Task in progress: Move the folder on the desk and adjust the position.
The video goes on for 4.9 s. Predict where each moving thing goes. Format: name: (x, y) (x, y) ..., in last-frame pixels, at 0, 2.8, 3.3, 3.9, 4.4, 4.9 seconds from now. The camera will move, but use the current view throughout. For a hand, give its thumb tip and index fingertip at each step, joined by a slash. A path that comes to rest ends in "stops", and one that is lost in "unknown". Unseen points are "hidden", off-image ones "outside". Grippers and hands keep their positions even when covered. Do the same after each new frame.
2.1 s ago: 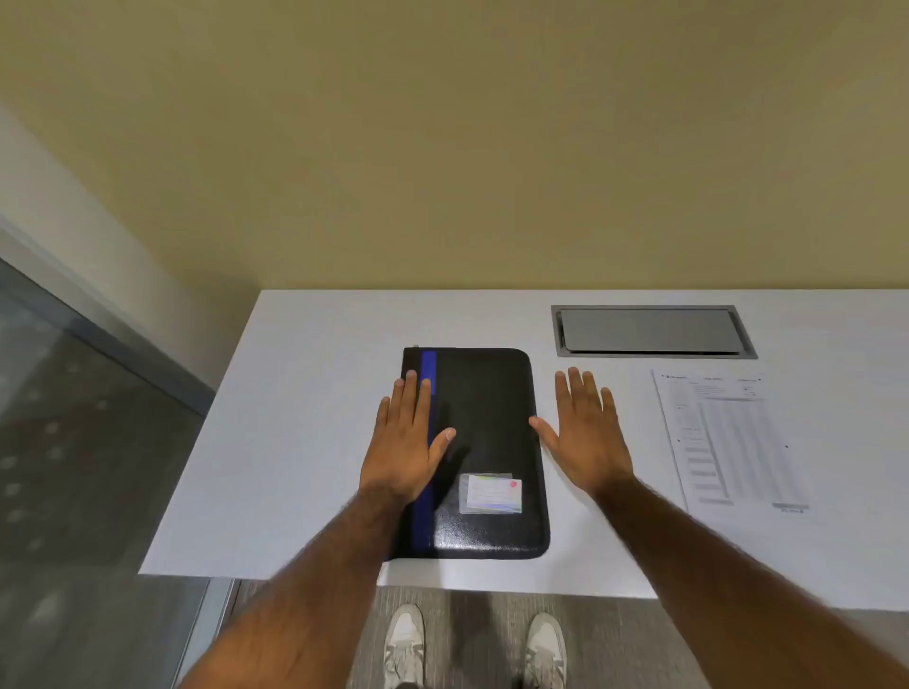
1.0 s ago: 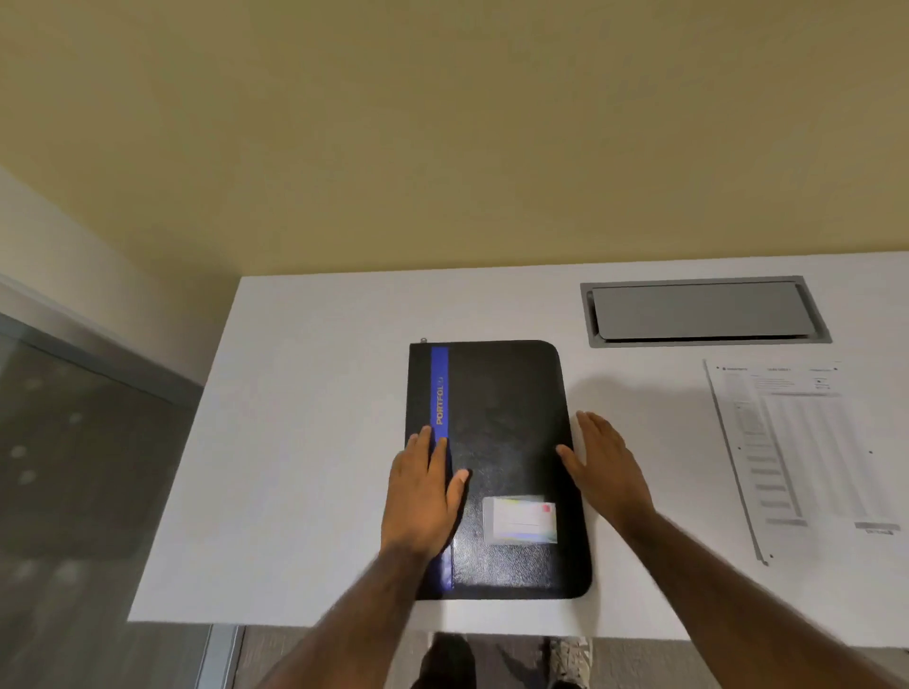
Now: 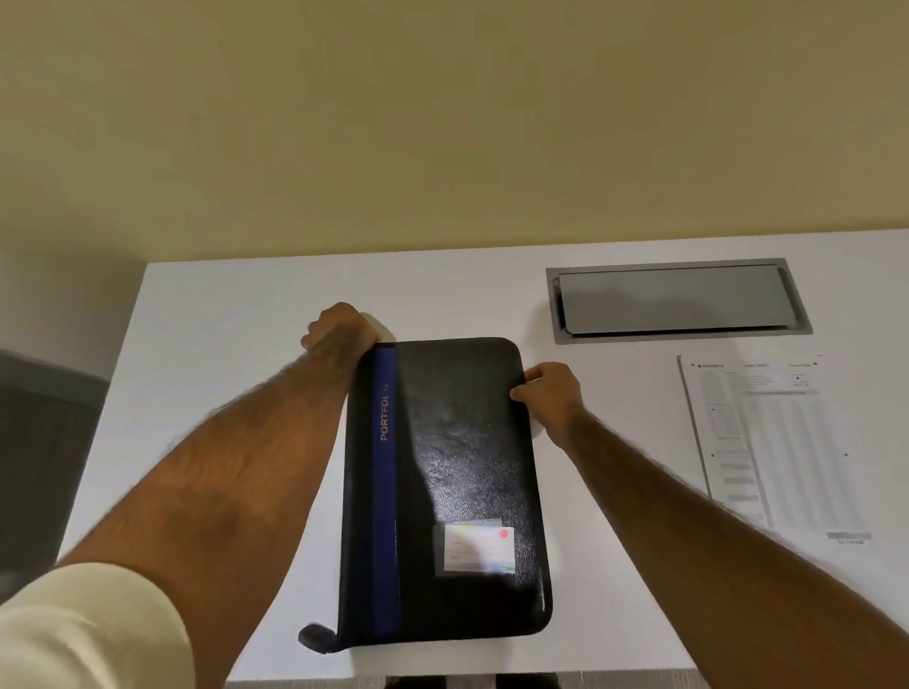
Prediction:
right hand: (516, 396)/(519, 393) (508, 381)/(513, 383) (508, 384)/(514, 388) (509, 377)/(514, 381) (515, 380)/(509, 378) (518, 369)/(520, 370)

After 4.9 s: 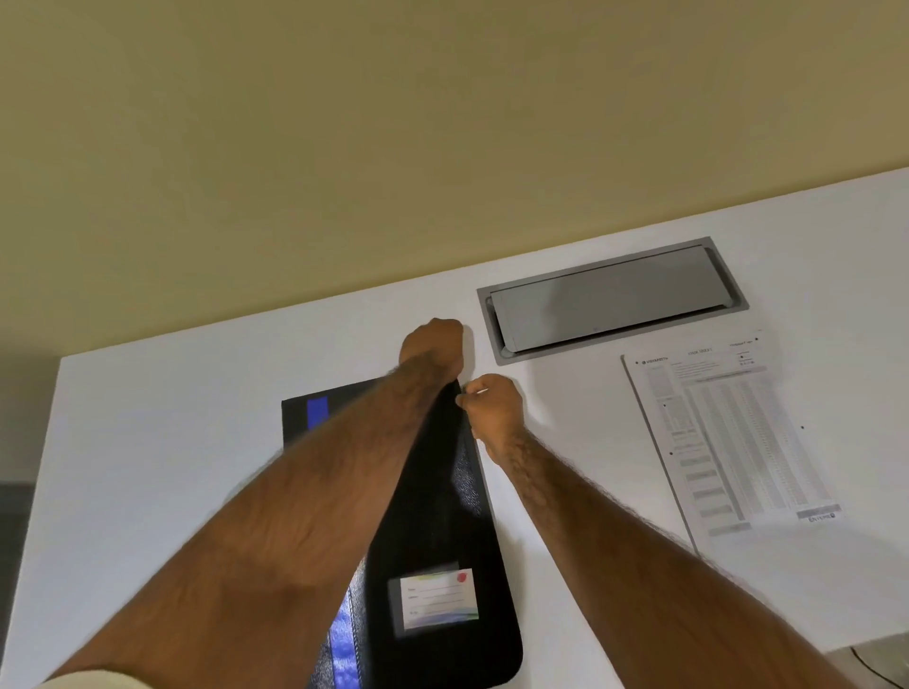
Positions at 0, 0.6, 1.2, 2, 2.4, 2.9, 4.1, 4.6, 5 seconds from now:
left hand: (450, 356)/(448, 340) (445, 372)/(450, 366) (443, 370)/(449, 366) (450, 392)/(429, 351) outside/(337, 629) outside/(333, 629) outside outside outside
right hand: (463, 400)/(465, 401) (471, 381)/(464, 366) (492, 423)/(485, 414) (534, 575)/(520, 571) (522, 576)/(518, 570) (540, 666)/(530, 672) (503, 627)/(508, 650) (498, 627)/(507, 633) (503, 625)/(513, 637)

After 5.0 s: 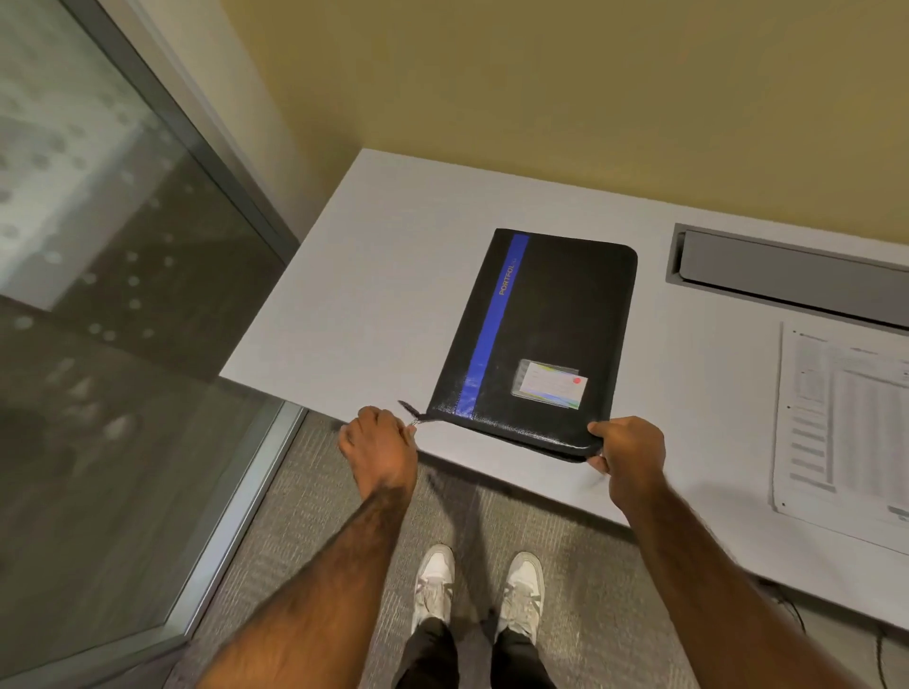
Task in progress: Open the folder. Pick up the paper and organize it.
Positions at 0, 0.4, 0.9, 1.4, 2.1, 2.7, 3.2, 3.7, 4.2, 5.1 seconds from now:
black zippered portfolio folder with blue stripe: (540, 338) (536, 327) (478, 309) (457, 323) stops
white printed paper sheets: (855, 433) (855, 433) (855, 433) (855, 433) (855, 433) (855, 433) (855, 433) (853, 446) (870, 438) outside
left hand: (407, 426)/(394, 427) (410, 383)/(401, 372) (381, 249)/(392, 254) (315, 296)/(312, 271) (403, 347)/(401, 311) (509, 351)/(501, 304) (802, 471)/(813, 396) (787, 487)/(797, 406) (784, 489)/(791, 407) outside
right hand: (592, 424)/(598, 429) (546, 375)/(559, 379) (356, 320)/(367, 306) (530, 386)/(578, 370) (523, 395)/(577, 372) (608, 392)/(638, 371) outside outside outside outside

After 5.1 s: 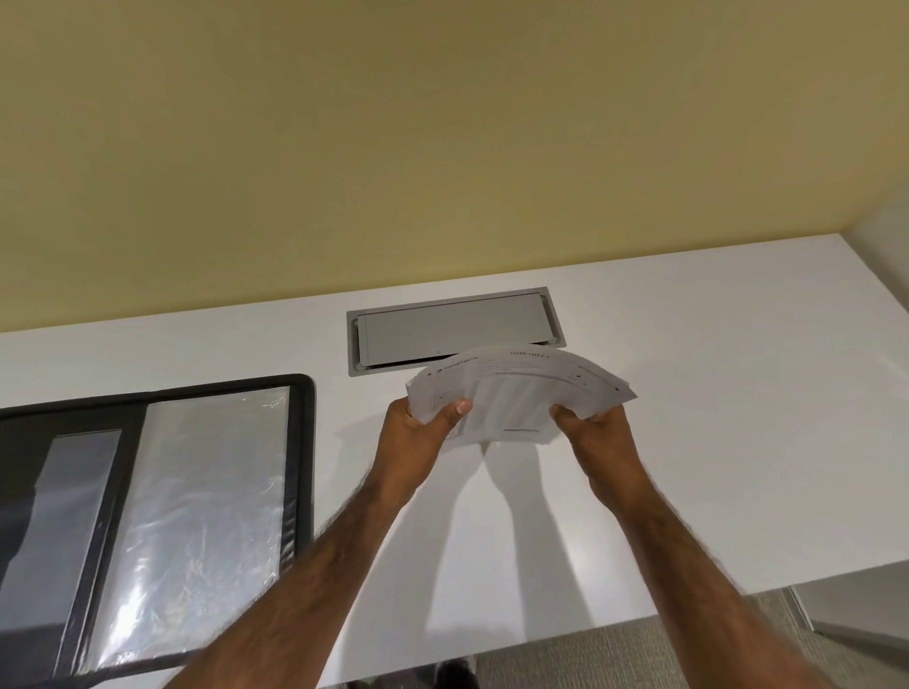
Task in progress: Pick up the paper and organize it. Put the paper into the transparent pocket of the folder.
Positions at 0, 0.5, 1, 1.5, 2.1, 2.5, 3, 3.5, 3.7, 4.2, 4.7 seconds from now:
white printed paper sheets: (514, 395) (517, 400) (507, 404) (387, 400) (269, 326) (209, 278) (183, 277) (159, 290) (151, 299) (133, 279) (109, 250)
left hand: (470, 403)/(462, 380) (467, 402)/(461, 384) (459, 407)/(455, 389) (335, 372)/(334, 357) (177, 425)/(187, 408) (168, 422)/(178, 423) (193, 409)/(191, 411) (187, 401)/(194, 404) (193, 392)/(200, 403) (193, 413)/(204, 415) (187, 405)/(202, 406)
right hand: (555, 409)/(554, 378) (560, 415)/(553, 382) (551, 425)/(540, 399) (451, 411)/(441, 414) (319, 332)/(306, 333) (269, 293)/(256, 299) (246, 275)/(250, 283) (221, 279)/(229, 283) (212, 286)/(224, 288) (204, 263)/(208, 264) (184, 227)/(196, 230)

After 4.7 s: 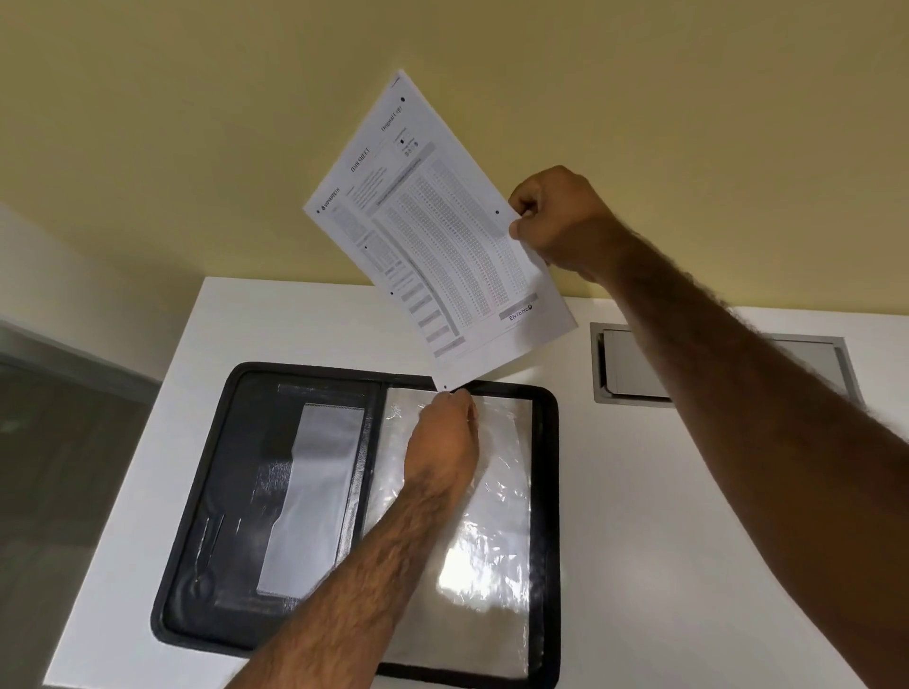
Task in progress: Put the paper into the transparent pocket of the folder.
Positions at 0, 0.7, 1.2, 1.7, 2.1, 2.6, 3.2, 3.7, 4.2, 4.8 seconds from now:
white printed paper sheets: (435, 239) (424, 302) (430, 315) (444, 326) (452, 377) (451, 388) (469, 431) (468, 453) (468, 513) (481, 520)
left hand: (462, 416)/(474, 419) (469, 418)/(484, 409) (508, 416)/(510, 419) (512, 389)/(515, 376) (514, 380)/(518, 383) (514, 381)/(515, 379) (480, 357)/(479, 331) (481, 353)/(486, 350) (480, 412)/(485, 384) (242, 515)/(207, 505)
right hand: (526, 226)/(533, 231) (500, 291)/(497, 290) (500, 316)/(507, 314) (513, 335)/(520, 332) (519, 385)/(519, 380) (515, 344)/(516, 339) (521, 400)/(524, 396) (537, 394)/(530, 396) (516, 398)/(514, 391) (550, 401)/(539, 405)

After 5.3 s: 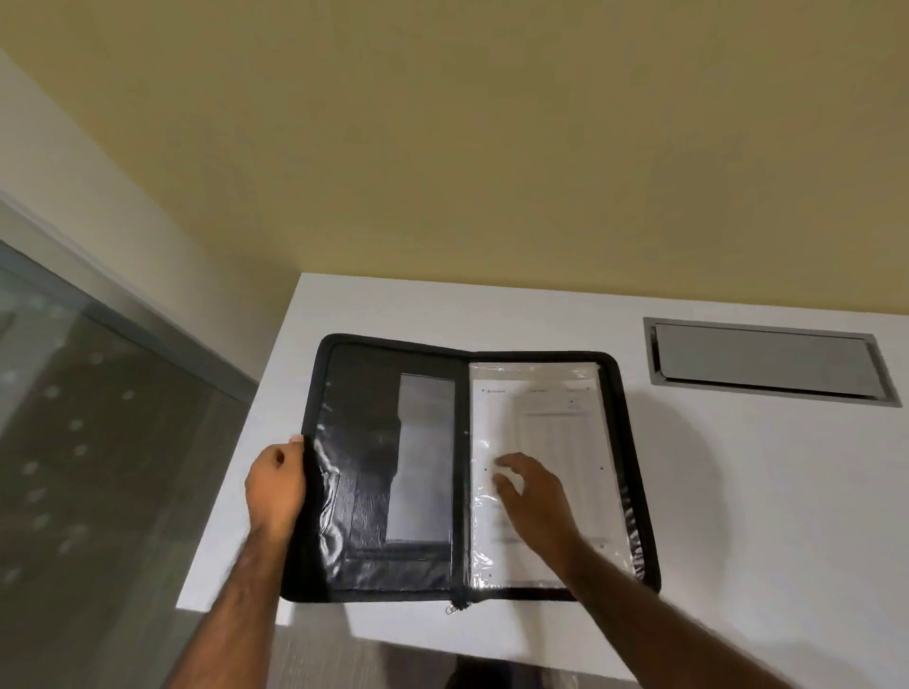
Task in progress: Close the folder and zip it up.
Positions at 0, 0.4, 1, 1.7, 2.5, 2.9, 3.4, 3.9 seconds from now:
black zippered portfolio folder with blue stripe: (466, 473) (505, 524) (594, 516) (558, 465) (566, 481) (565, 480) (566, 477) (555, 469)
left hand: (297, 435)/(305, 467) (354, 464)/(383, 431) (594, 594)/(564, 524) (440, 612)/(459, 571) (462, 615)/(476, 615) (445, 609)/(459, 607) (444, 594)/(454, 594) (496, 603)/(480, 546)
right hand: (490, 476)/(489, 462) (429, 523)/(438, 471) (595, 541)/(587, 509) (652, 559)/(644, 544) (473, 619)/(478, 626) (500, 606)/(506, 614) (611, 611)/(614, 620) (656, 610)/(662, 614)

